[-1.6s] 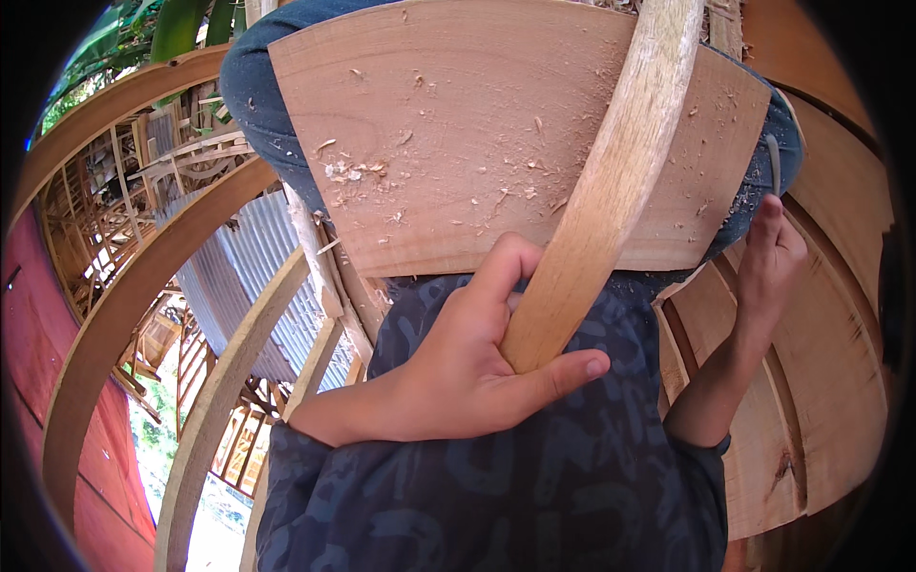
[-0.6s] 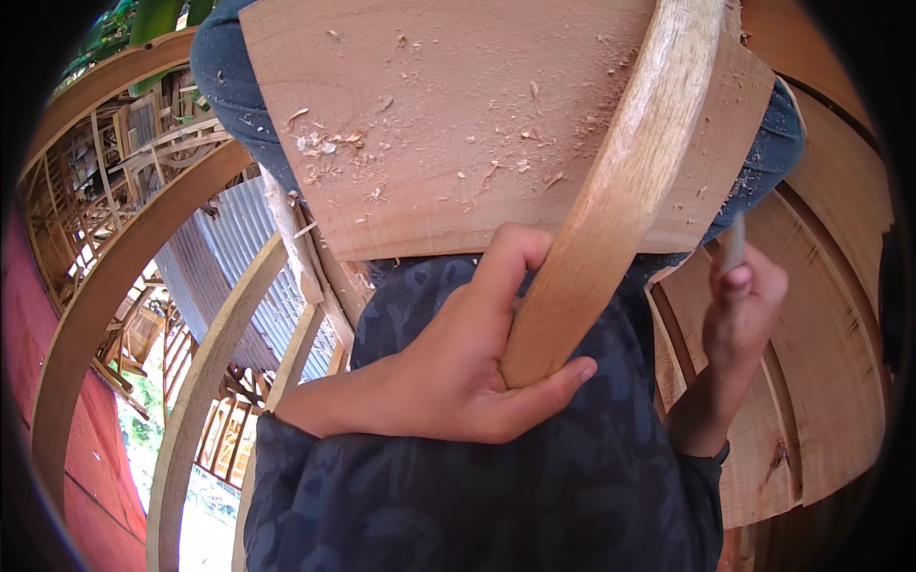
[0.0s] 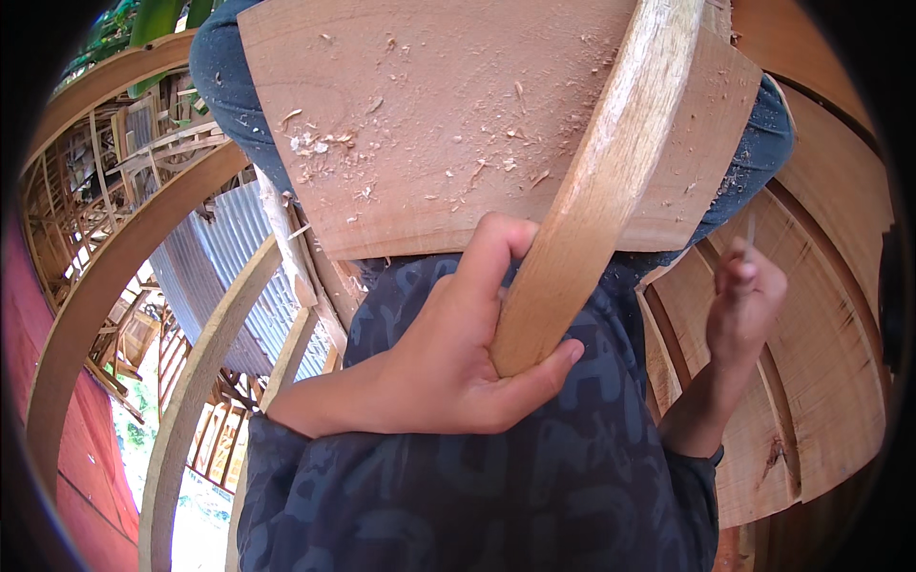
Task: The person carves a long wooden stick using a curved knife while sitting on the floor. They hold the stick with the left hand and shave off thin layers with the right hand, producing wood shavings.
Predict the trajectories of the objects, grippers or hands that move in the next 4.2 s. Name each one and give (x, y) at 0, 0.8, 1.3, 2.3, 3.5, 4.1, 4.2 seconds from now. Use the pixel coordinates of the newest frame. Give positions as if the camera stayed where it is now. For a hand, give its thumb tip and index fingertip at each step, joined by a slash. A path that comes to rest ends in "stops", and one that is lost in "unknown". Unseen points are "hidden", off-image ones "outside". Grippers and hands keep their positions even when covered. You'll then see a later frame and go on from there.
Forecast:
long wooden stick: (611, 174) (618, 142) (612, 135) (592, 124) (589, 138) (595, 162) (591, 158)
curved knife: (750, 232) (594, 288) (784, 171) (578, 257) (744, 186) (824, 165) (825, 166)
left hand: (558, 363)/(549, 255) (568, 339)/(552, 241) (553, 356)/(539, 252) (549, 320)/(536, 213) (541, 333)/(521, 235) (532, 381)/(527, 279) (531, 375)/(525, 272)
right hand: (736, 258)/(723, 285) (573, 310)/(642, 284) (764, 189)/(753, 238) (559, 286)/(648, 266) (722, 206)/(723, 244) (794, 163)/(783, 226) (795, 176)/(782, 235)

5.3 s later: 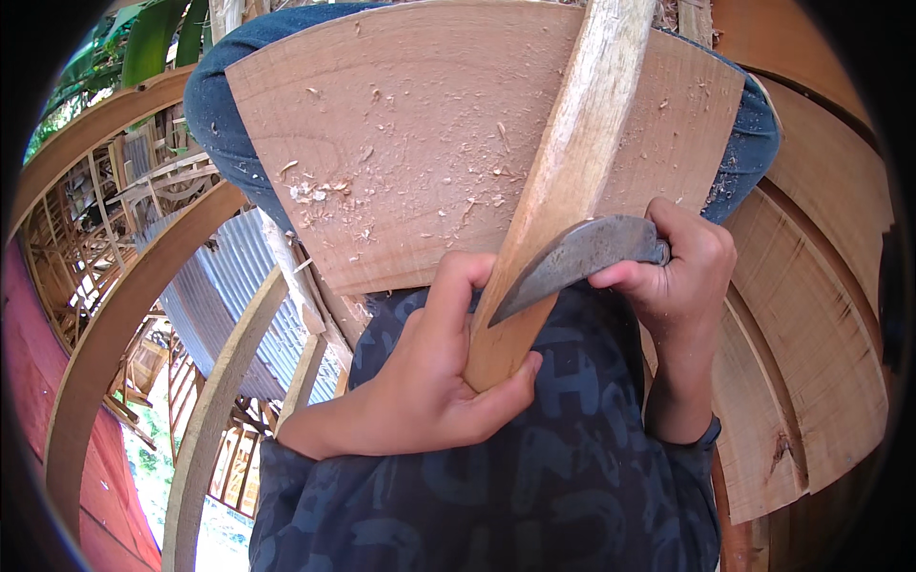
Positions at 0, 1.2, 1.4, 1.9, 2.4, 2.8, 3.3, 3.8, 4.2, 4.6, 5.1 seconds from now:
long wooden stick: (568, 179) (569, 167) (573, 170) (557, 186) (584, 182) (581, 187) (611, 169) (602, 168) (617, 165) (584, 155) (599, 170)
curved knife: (587, 252) (575, 265) (593, 249) (701, 190) (583, 284) (823, 201) (610, 271) (631, 279) (632, 243) (781, 165) (667, 160)
left hand: (537, 364)/(518, 267) (526, 378)/(535, 262) (526, 389)/(540, 260) (528, 375)/(533, 274) (535, 382)/(526, 264) (531, 393)/(523, 317) (551, 383)/(557, 269) (557, 367)/(556, 278) (562, 384)/(565, 256) (536, 374)/(531, 295) (543, 383)/(540, 300)
right hand: (571, 284)/(663, 257) (567, 292)/(660, 261) (617, 224)/(686, 231) (686, 205)/(691, 221) (577, 303)/(654, 272) (804, 220)/(778, 257) (608, 275)/(679, 253) (633, 294)/(677, 287) (615, 267)/(697, 246) (762, 194)/(750, 209) (671, 189)/(691, 225)

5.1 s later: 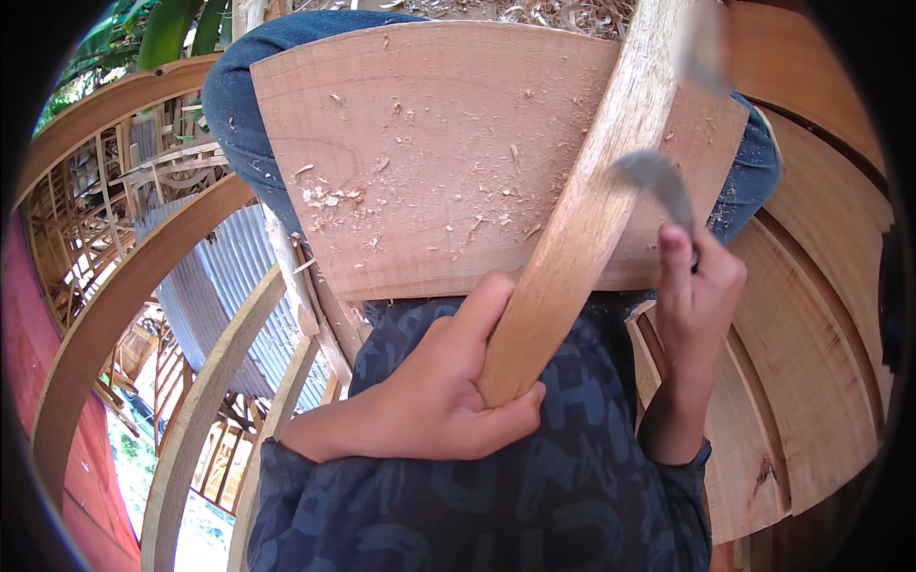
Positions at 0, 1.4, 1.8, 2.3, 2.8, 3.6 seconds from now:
long wooden stick: (600, 197) (542, 174) (556, 162) (557, 173) (557, 173) (557, 189)
curved knife: (667, 189) (709, 202) (687, 181) (679, 175) (680, 171) (656, 236)
left hand: (533, 399)/(535, 318) (498, 384)/(504, 287) (517, 357)/(505, 282) (444, 496)/(431, 449) outside (523, 360)/(515, 253)
right hand: (668, 217)/(687, 252) (676, 216)/(684, 246) (668, 209)/(673, 213) (671, 207)/(673, 201) (670, 201)/(672, 202) (633, 268)/(626, 266)

